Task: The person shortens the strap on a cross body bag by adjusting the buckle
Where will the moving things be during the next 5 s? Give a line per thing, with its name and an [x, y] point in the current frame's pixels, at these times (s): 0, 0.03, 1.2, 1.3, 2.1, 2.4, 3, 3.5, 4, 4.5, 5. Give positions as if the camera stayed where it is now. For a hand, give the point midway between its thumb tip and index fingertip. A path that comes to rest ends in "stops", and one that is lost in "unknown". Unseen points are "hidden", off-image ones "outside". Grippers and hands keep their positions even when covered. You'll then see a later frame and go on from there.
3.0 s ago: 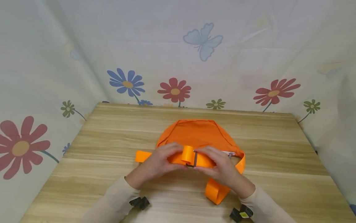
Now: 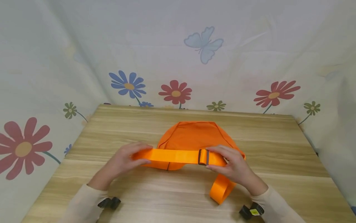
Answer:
left hand: [148, 155] [148, 155] [192, 158] [191, 158] [188, 156] [188, 156] [186, 156] [179, 152] [186, 157] [182, 155] [183, 157]
right hand: [202, 157] [202, 157] [196, 157] [198, 157] [202, 158] [199, 158] [192, 159] [196, 158] [190, 160] [197, 158] [193, 160]

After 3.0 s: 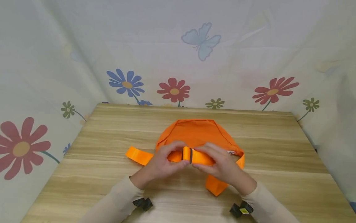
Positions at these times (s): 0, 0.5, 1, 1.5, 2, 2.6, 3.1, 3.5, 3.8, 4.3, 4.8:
left hand: [185, 154] [177, 150] [185, 155] [180, 153] [182, 155] [185, 159] [183, 161] [173, 158] [162, 158] [155, 160] [182, 161]

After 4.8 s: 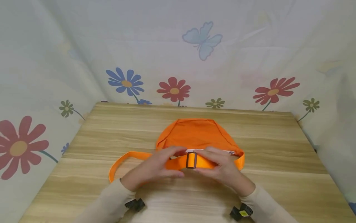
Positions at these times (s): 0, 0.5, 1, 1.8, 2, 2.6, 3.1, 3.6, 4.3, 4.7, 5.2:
left hand: [182, 161] [184, 159] [184, 156] [186, 157] [182, 154] [182, 156] [183, 157] [180, 154] [186, 158] [185, 161] [172, 155]
right hand: [190, 161] [194, 160] [195, 160] [189, 160] [193, 158] [192, 159] [190, 159] [194, 157] [189, 159] [191, 158] [197, 156]

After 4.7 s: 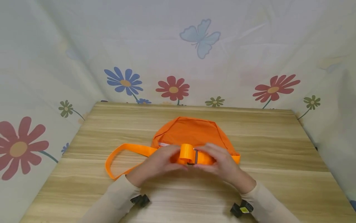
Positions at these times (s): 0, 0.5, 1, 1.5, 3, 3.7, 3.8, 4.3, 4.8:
left hand: [184, 160] [171, 154] [155, 156] [186, 158] [188, 154] [189, 155] [188, 154] [185, 152] [190, 154]

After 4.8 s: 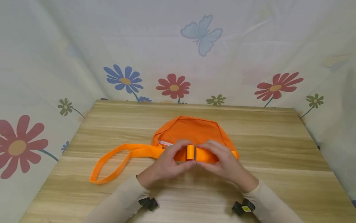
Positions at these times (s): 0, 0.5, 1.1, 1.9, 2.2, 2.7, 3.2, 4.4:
left hand: [191, 153] [188, 150] [191, 153] [190, 151] [192, 152] [191, 155] [189, 154] [169, 152]
right hand: [193, 154] [202, 153] [194, 154] [197, 154] [196, 155] [197, 154] [198, 155] [207, 154]

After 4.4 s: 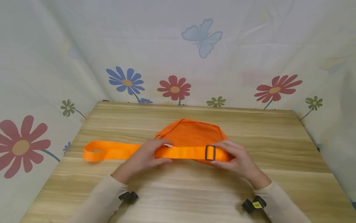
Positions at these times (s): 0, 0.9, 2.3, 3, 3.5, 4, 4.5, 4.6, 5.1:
left hand: [170, 153] [197, 151] [153, 145] [141, 146] [139, 142] [140, 140] [135, 145] stops
right hand: [207, 155] [203, 150] [240, 148] [251, 144] [254, 141] [251, 142] [252, 147] [252, 148] [249, 149]

